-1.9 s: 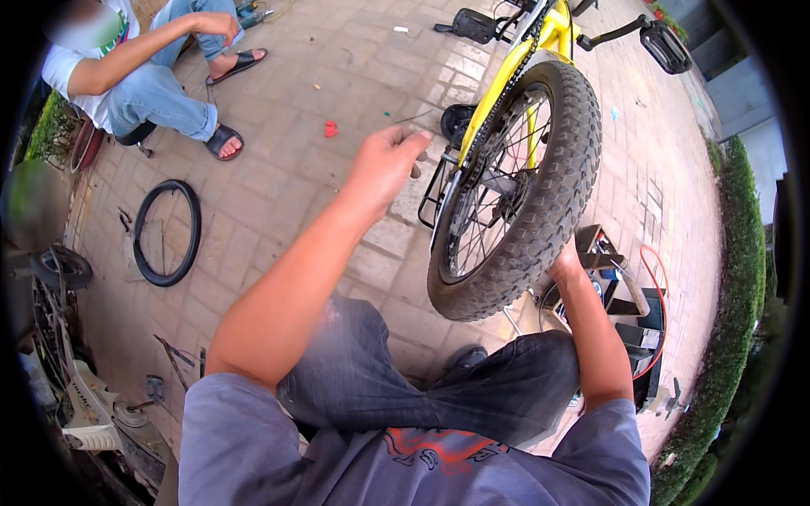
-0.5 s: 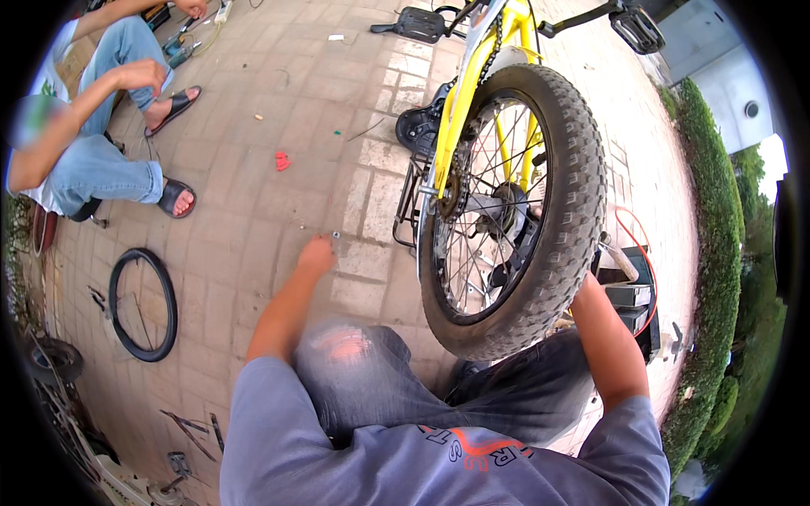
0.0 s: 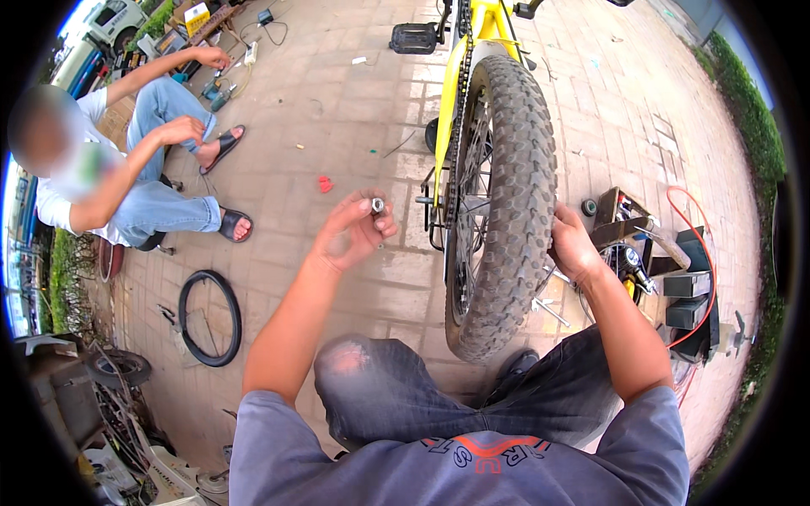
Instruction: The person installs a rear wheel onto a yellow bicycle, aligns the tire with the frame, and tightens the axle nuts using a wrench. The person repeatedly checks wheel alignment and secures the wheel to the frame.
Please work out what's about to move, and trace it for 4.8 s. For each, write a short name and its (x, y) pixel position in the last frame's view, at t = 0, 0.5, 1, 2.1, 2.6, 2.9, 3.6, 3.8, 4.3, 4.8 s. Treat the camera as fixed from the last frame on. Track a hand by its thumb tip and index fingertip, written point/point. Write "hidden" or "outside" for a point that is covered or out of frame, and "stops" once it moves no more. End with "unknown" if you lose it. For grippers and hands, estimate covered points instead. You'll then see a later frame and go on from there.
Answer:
silver axle nut: (377, 205) (404, 193) (420, 197) (420, 194) (420, 194) (420, 195) (417, 196) (418, 196) (418, 196) (411, 193)
black metal kickstand: hidden (537, 241) (536, 237) (520, 260) (520, 261) (519, 262) (522, 262) (523, 262) (522, 263) (499, 265)
left hand: (368, 201)/(377, 198) (394, 188)/(391, 190) (410, 196)/(411, 193) (411, 192)/(410, 197) (406, 194)/(409, 193) (408, 196)/(412, 189) (391, 177)/(396, 177) (385, 169)/(391, 168) (382, 171)/(388, 166) (397, 192)/(401, 193)
right hand: (539, 204)/(531, 214) (537, 203)/(531, 215) (538, 202)/(531, 215) (535, 202)/(527, 213) (534, 201)/(528, 214) (534, 203)/(527, 213) (535, 203)/(525, 211) (535, 201)/(529, 214) (535, 204)/(529, 217) (520, 208)/(513, 217)

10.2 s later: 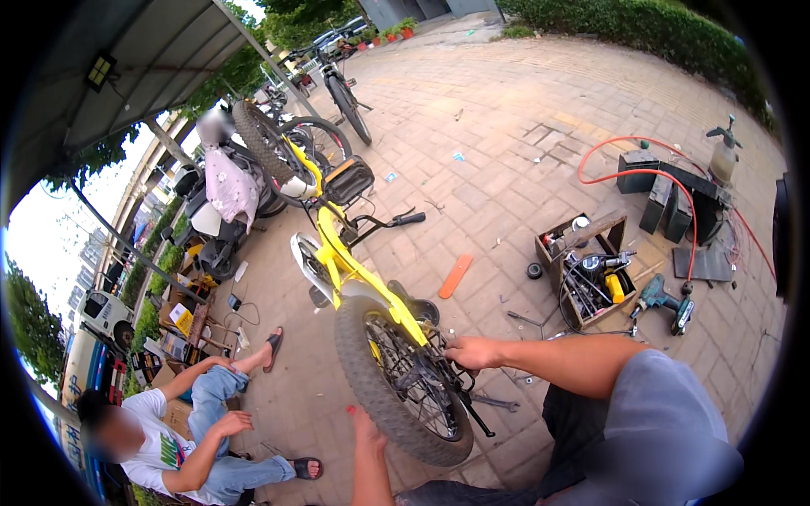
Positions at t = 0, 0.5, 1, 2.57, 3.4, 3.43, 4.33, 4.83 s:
black metal kickstand: (463, 397) (463, 397) (464, 397) hidden hidden hidden (484, 356) (488, 349)
left hand: (369, 395)/(379, 388) (365, 393)/(372, 384) (361, 394)/(371, 386) (390, 379)/(399, 381) stops
right hand: (443, 352)/(448, 360) (441, 353)/(445, 363) (438, 351)/(443, 364) (468, 318)/(465, 328) (471, 315)/(468, 323) (471, 316)/(468, 324) (464, 330)/(471, 342) (465, 326)/(467, 338)

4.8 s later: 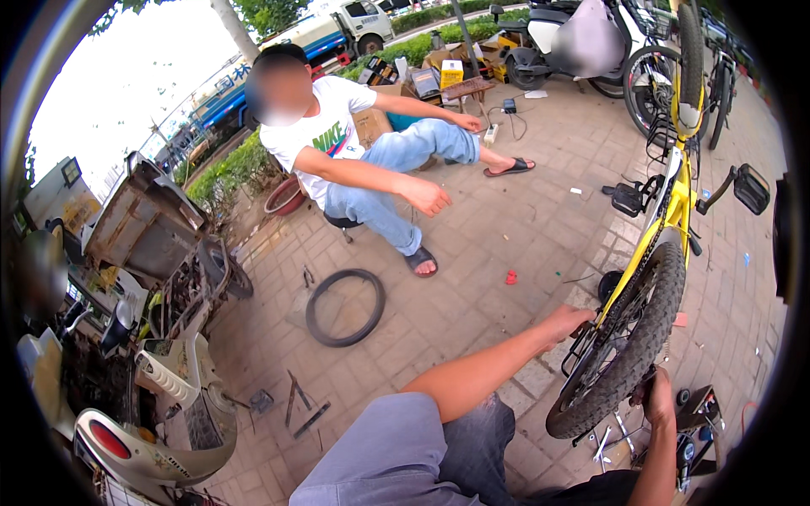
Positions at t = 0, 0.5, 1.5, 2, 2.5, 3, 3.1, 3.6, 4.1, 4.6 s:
right hand: (655, 363)/(643, 369) (659, 361)/(648, 371) (662, 360)/(653, 379) stops

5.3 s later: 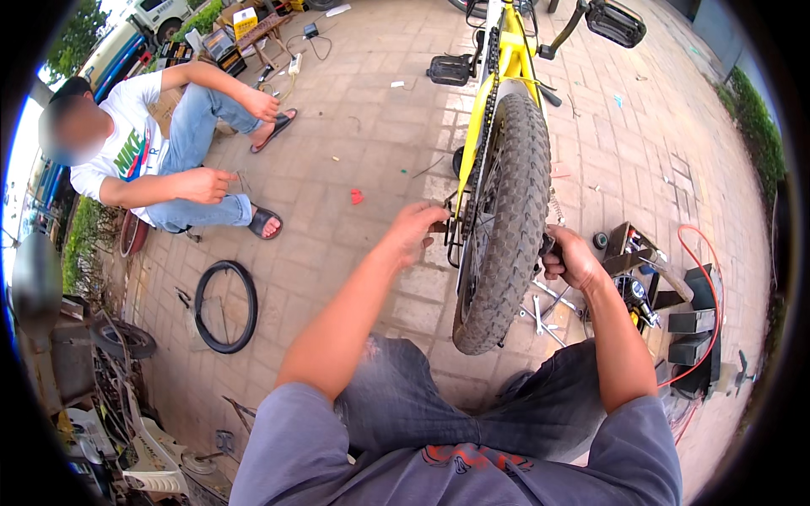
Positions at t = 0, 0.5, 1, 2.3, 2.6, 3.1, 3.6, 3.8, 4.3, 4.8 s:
black metal kickstand: (542, 253) (541, 252) (545, 251) (510, 286) (505, 286) (508, 285) (502, 289) (506, 268) (508, 287) (512, 274)
left hand: (447, 208)/(447, 213) (445, 208)/(445, 214) (446, 207)/(447, 212) (422, 203)/(435, 206) (409, 201)/(416, 204) (401, 202)/(411, 203) (482, 264)/(452, 201) (511, 271)/(476, 211) (529, 249)/(497, 201) (526, 226)/(496, 190)
right hand: (548, 229)/(554, 245) (546, 230)/(553, 245) (547, 229)/(556, 244) (535, 233)/(544, 246) (528, 235)/(531, 247) (522, 235)/(525, 252) (517, 268)/(509, 276) (501, 285)/(501, 269) (508, 253)/(509, 258) (508, 267)/(510, 263)

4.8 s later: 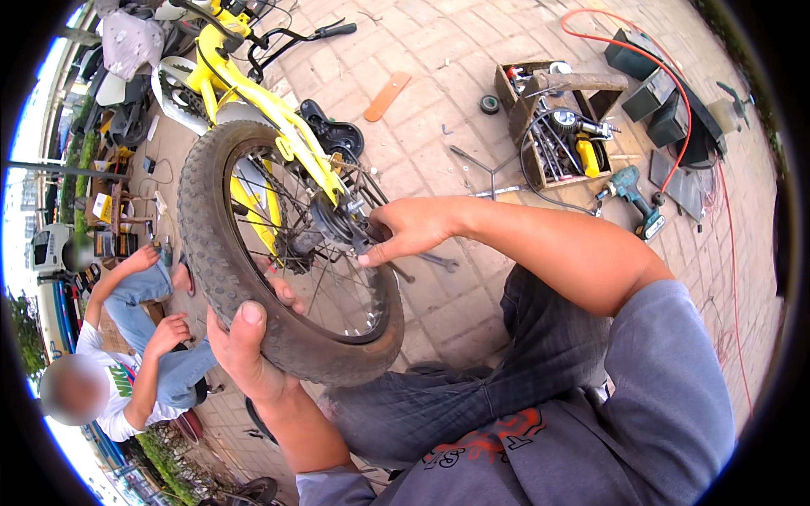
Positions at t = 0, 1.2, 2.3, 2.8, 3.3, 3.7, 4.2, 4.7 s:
black metal kickstand: (385, 256) (392, 274) (396, 270) (398, 269) (398, 264) stops
left hand: (248, 306)/(243, 260) (256, 294)/(257, 255) (250, 292)/(253, 253) (248, 287)/(254, 252) (250, 285)/(252, 254) (249, 281)/(251, 252) stops
right hand: (363, 265)/(384, 239) (370, 202)/(354, 213) (369, 206)/(360, 215) (370, 201)/(360, 213) (368, 199)/(360, 215) stops

